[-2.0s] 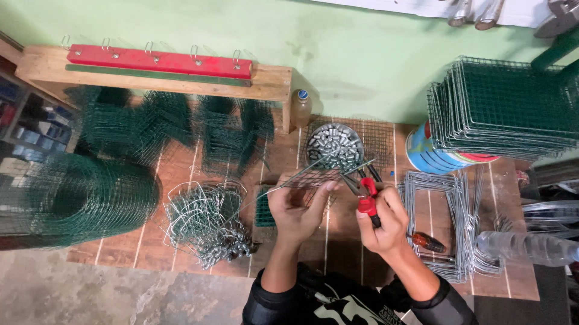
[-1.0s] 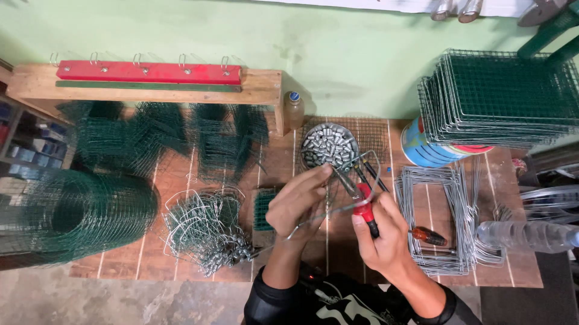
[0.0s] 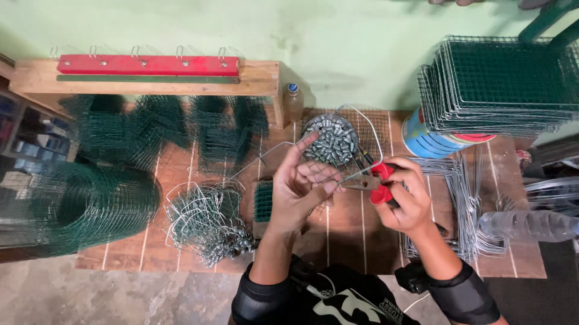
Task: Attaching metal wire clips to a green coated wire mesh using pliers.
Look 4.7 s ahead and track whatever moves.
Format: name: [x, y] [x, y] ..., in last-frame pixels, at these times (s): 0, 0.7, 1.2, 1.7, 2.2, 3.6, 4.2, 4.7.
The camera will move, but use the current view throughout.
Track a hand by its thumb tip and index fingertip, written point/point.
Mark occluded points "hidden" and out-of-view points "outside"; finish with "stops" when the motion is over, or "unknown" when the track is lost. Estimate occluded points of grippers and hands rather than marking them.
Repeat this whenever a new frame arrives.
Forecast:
red-handled pliers: [379, 183] [385, 191] [385, 191] [366, 189] [353, 216] [359, 219] stops
bent wire frame with small mesh piece: [329, 157] [338, 162] [334, 163] [319, 151] [304, 150] [315, 147] [314, 145] [322, 144]
left hand: [332, 184]/[314, 134] [344, 187]/[326, 138] [342, 188]/[322, 146] [324, 167]/[305, 141] [321, 165]/[304, 151] [330, 160]/[320, 151] [330, 153]/[318, 145] [337, 167]/[327, 139]
right hand: [372, 191]/[386, 189] [377, 195]/[392, 195] [376, 196]/[393, 195] [363, 200]/[373, 194] [353, 224]/[360, 216] [326, 185]/[329, 185] [328, 184]/[329, 185] [343, 176]/[340, 173]

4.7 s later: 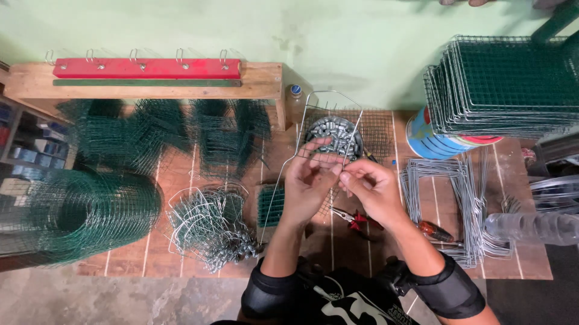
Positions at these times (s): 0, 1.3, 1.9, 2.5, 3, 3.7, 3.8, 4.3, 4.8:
bent wire frame with small mesh piece: [323, 144] [359, 151] [372, 154] [377, 159] [380, 162] [367, 146] [367, 146] [368, 153] [365, 156]
left hand: [338, 168]/[328, 140] [375, 186]/[370, 154] [381, 188]/[383, 157] [386, 195]/[392, 164] [384, 198]/[387, 200] [375, 182]/[380, 154] [374, 185]/[380, 154] [375, 190]/[375, 188] [368, 190]/[371, 193]
right hand: [345, 176]/[342, 174] [391, 148]/[386, 151] [406, 148]/[399, 149] [424, 144]/[417, 144] [428, 144]/[423, 146] [393, 174]/[389, 162] [389, 180]/[386, 166] [384, 182]/[383, 174] [371, 176]/[370, 174]

